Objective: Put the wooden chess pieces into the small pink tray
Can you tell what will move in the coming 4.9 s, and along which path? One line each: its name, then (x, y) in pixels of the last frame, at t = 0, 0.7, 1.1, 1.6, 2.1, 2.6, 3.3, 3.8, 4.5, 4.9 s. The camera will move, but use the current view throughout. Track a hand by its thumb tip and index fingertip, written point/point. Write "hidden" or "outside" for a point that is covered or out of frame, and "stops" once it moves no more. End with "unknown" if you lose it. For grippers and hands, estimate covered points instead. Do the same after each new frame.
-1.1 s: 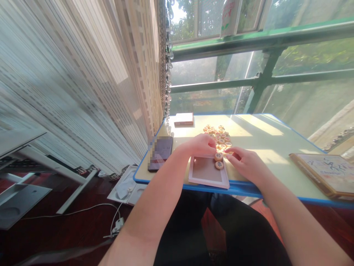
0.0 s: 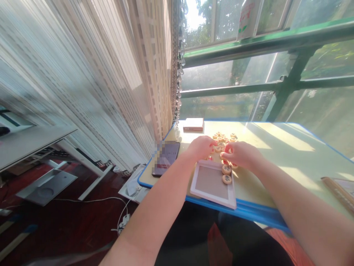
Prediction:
left hand: (211, 147)/(217, 147) (215, 150)/(219, 151) (218, 151)/(218, 152) (219, 139)/(221, 136) (224, 140)/(221, 135) (210, 143)/(214, 143) (204, 144)/(209, 141) (205, 145)/(210, 143) (216, 147)/(222, 151) (214, 146)/(219, 150)
right hand: (224, 154)/(227, 157) (225, 154)/(221, 154) (229, 149)/(228, 150) (226, 144)/(225, 140) (225, 144)/(224, 137) (222, 150)/(223, 148) (219, 154)/(219, 152) (238, 141)/(234, 138) (234, 144)/(229, 142) (236, 144)/(231, 144)

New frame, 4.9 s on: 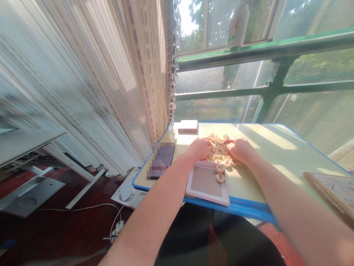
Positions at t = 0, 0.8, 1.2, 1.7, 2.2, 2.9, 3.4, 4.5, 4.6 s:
round wooden chess piece with black character: hidden hidden hidden hidden hidden (215, 143) (208, 146) (207, 142) (208, 142)
left hand: (209, 147)/(213, 151) (206, 149)/(210, 152) (207, 149)/(211, 151) (202, 160)/(204, 157) (212, 158)/(203, 163) (192, 159)/(193, 164) (198, 147)/(199, 145) (207, 143)/(208, 145) (208, 143)/(208, 144)
right hand: (229, 145)/(224, 144) (215, 148)/(211, 148) (213, 149)/(210, 150) (216, 146)/(218, 153) (216, 147)/(216, 148) (216, 144)/(214, 141) (209, 144)/(208, 144) stops

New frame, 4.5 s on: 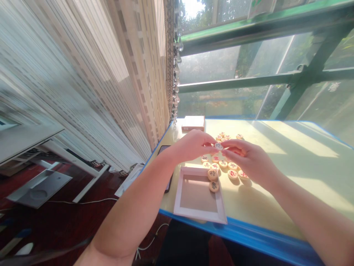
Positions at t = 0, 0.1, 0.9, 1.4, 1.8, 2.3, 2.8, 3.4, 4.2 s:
round wooden chess piece with black character: (218, 146) (220, 146) (217, 156) (215, 181) (215, 183) stops
left hand: (220, 150)/(220, 151) (221, 150)/(220, 149) (216, 163)/(211, 156) (210, 183)/(200, 169) (212, 191)/(202, 175) (211, 191)/(201, 173) (210, 189)/(199, 174) (206, 156)/(202, 156) (212, 147)/(203, 148)
right hand: (222, 151)/(220, 147) (223, 151)/(220, 146) (219, 160)/(219, 158) (221, 187)/(219, 184) (223, 189)/(217, 185) (220, 190)/(218, 187) (219, 188)/(218, 188) (225, 169)/(236, 144) unknown

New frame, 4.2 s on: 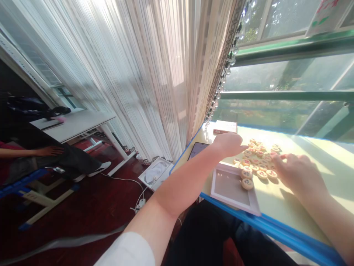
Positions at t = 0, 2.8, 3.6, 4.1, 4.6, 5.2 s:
round wooden chess piece with black character: hidden hidden hidden hidden (280, 161) (272, 162)
left hand: (249, 147)/(237, 147) (237, 150)/(236, 153) (232, 149)/(247, 151) stops

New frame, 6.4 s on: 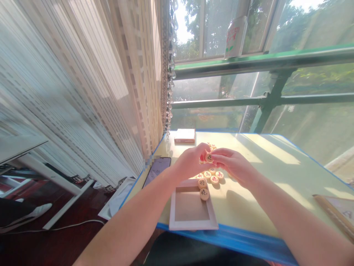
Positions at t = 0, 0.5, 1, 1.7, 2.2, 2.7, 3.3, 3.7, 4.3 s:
round wooden chess piece with black character: (209, 157) (211, 159) (196, 183) (198, 207) (201, 198) (202, 196) (205, 200) (207, 201) (209, 200)
small pink tray: (192, 204) (192, 204) (194, 210) (194, 213) (194, 203) (195, 200) (196, 202) stops
left hand: (214, 166)/(209, 156) (213, 164)/(211, 158) (199, 185)/(198, 178) (205, 221)/(204, 210) (206, 208)/(205, 199) (202, 201)/(204, 196) (206, 203)/(202, 201) (205, 203)/(205, 202) (208, 202)/(205, 200)
right hand: (210, 156)/(210, 157) (213, 159)/(211, 160) (211, 167)/(212, 172) (211, 171)/(210, 173) (210, 176)/(207, 176) (212, 174)/(205, 172) (212, 168)/(208, 169) stops

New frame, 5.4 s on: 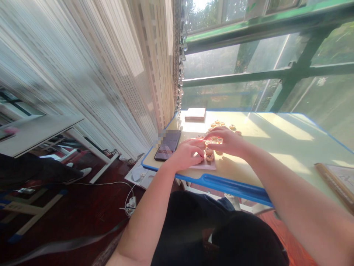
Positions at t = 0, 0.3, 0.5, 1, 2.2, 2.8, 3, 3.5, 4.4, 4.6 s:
left hand: (203, 158)/(206, 160) (201, 158)/(206, 160) (201, 158)/(205, 159) (201, 158)/(204, 159) (200, 137)/(201, 138) (201, 137)/(203, 138) (201, 137)/(206, 134) (198, 134)/(204, 131) (200, 134)/(205, 135) (201, 134)/(204, 133)
right hand: (209, 145)/(205, 142) (209, 152)/(208, 152) (209, 151)/(208, 151) (211, 142)/(210, 144) (221, 134)/(218, 130) (219, 135)/(214, 137) (220, 136)/(214, 137) (220, 135)/(215, 132) (222, 133)/(223, 139) (226, 124)/(227, 133)

